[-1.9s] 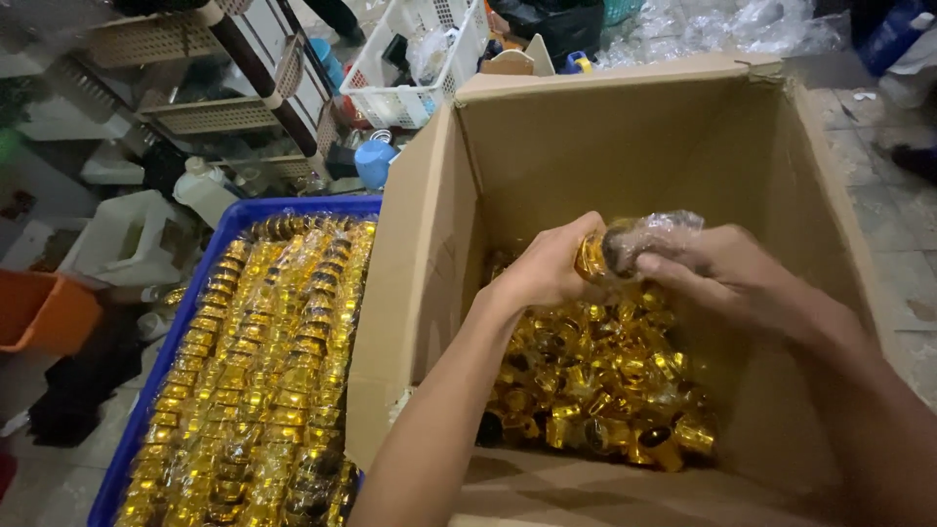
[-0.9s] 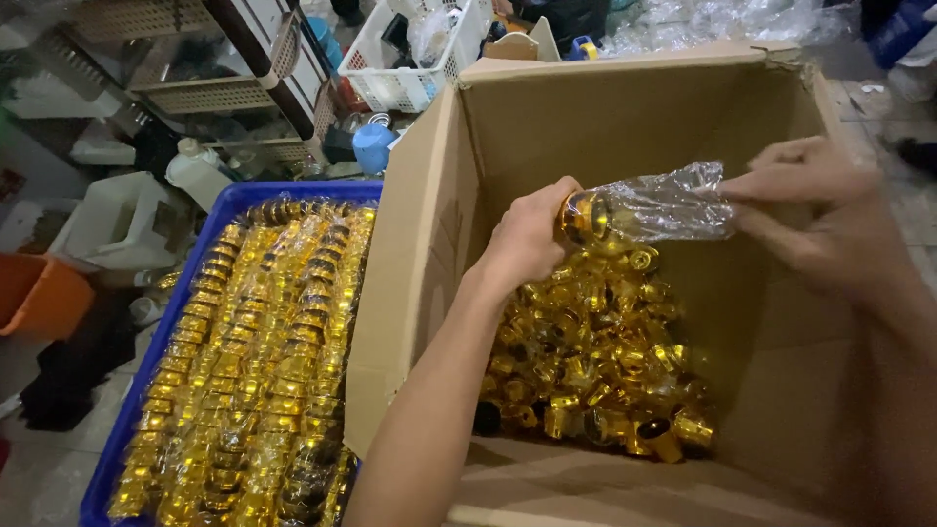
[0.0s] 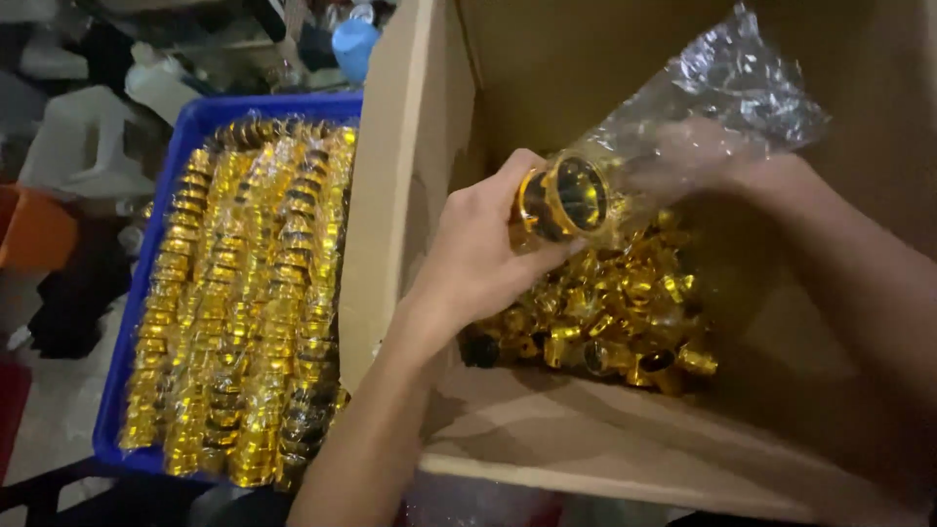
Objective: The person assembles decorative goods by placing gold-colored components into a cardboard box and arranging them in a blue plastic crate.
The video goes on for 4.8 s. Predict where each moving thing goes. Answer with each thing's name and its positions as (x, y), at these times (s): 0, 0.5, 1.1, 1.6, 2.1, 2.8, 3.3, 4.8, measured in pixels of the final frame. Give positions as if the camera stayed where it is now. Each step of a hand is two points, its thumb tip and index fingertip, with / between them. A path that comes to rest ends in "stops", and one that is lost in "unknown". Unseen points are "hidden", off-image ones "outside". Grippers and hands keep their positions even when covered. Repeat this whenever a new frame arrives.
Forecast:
clear plastic sleeve of stacked gold caps: (600, 179) (509, 177) (496, 173) (545, 185) (546, 198) (547, 220) (546, 240) (553, 233)
gold cylindrical cap: hidden hidden hidden (697, 108) (662, 159) (635, 192) (596, 206) (547, 235)
left hand: (594, 236)/(562, 194) (524, 206)/(494, 170) (530, 206)/(488, 173) (502, 236)/(500, 200) (503, 241)/(509, 203) (542, 271)/(520, 206) (526, 285)/(544, 233) (522, 287)/(542, 224)
right hand: (616, 187)/(627, 169) (578, 287)/(583, 261) (598, 311)/(603, 321) (697, 125)/(684, 78) (688, 184)/(693, 172) (609, 300)/(600, 240) (626, 248)/(626, 238) (641, 231)/(665, 214)

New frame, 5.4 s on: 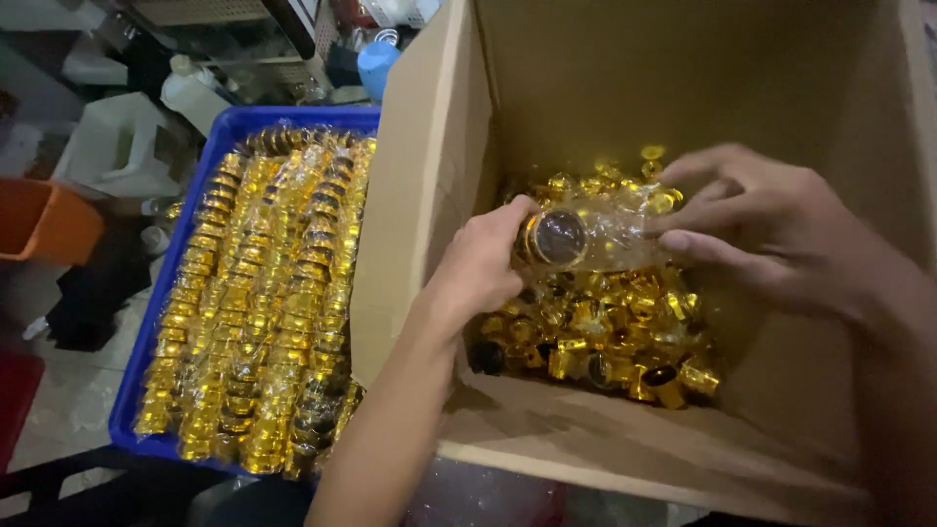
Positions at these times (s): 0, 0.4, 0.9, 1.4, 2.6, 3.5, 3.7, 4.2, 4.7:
clear plastic sleeve of stacked gold caps: (574, 237) (572, 231) (538, 194) (499, 190) (560, 205) (561, 219) (560, 219) stops
gold cylindrical cap: (558, 236) (555, 230) (525, 197) (498, 191) (544, 211) (552, 218) (549, 217) (548, 220) (553, 225)
gold cylindrical cap: hidden hidden hidden hidden (682, 162) (629, 193) (627, 201) (618, 208) (608, 194)
left hand: (508, 279)/(535, 233) (514, 276)/(534, 226) (540, 235)/(521, 186) (537, 235)/(523, 191) (530, 258)/(526, 206) (529, 264)/(532, 213) (523, 266)/(530, 211) (526, 270)/(538, 217) (527, 276)/(541, 218)
right hand: (674, 246)/(655, 231) (712, 169)/(717, 171) (572, 284)/(582, 291) (583, 347)/(555, 325) (711, 177)/(689, 103) (658, 225)/(644, 225) (635, 251)/(638, 228) (603, 272)/(603, 222) (608, 250)/(612, 235)

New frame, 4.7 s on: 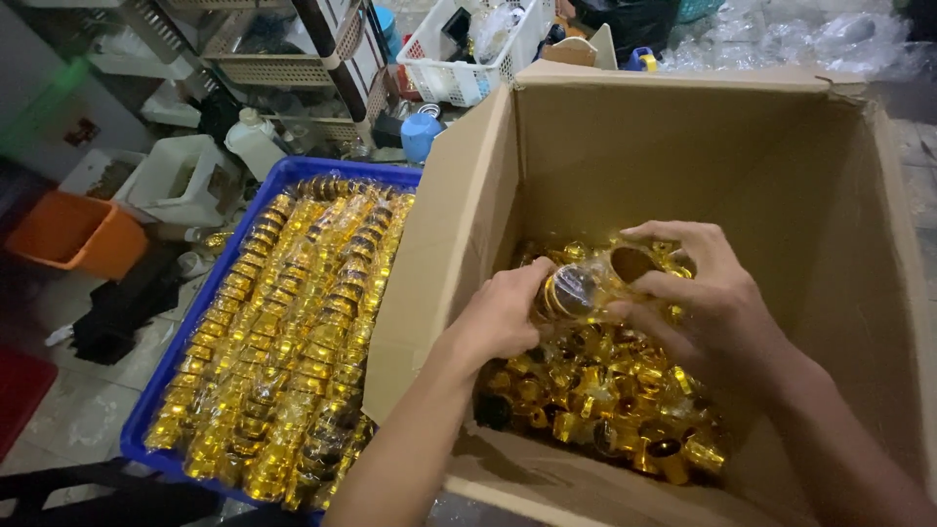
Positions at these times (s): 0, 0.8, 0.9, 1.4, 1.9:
gold cylindrical cap: (621, 269) (612, 278) (614, 283) (599, 276) (598, 274)
left hand: (543, 336)/(559, 284) (569, 338)/(582, 278) (565, 337)/(576, 282) (577, 329)/(577, 272) (564, 335)/(571, 293)
right hand: (619, 318)/(623, 305) (598, 345)/(608, 297) (601, 343)/(621, 309) (631, 328)/(626, 274) (631, 335)/(631, 301)

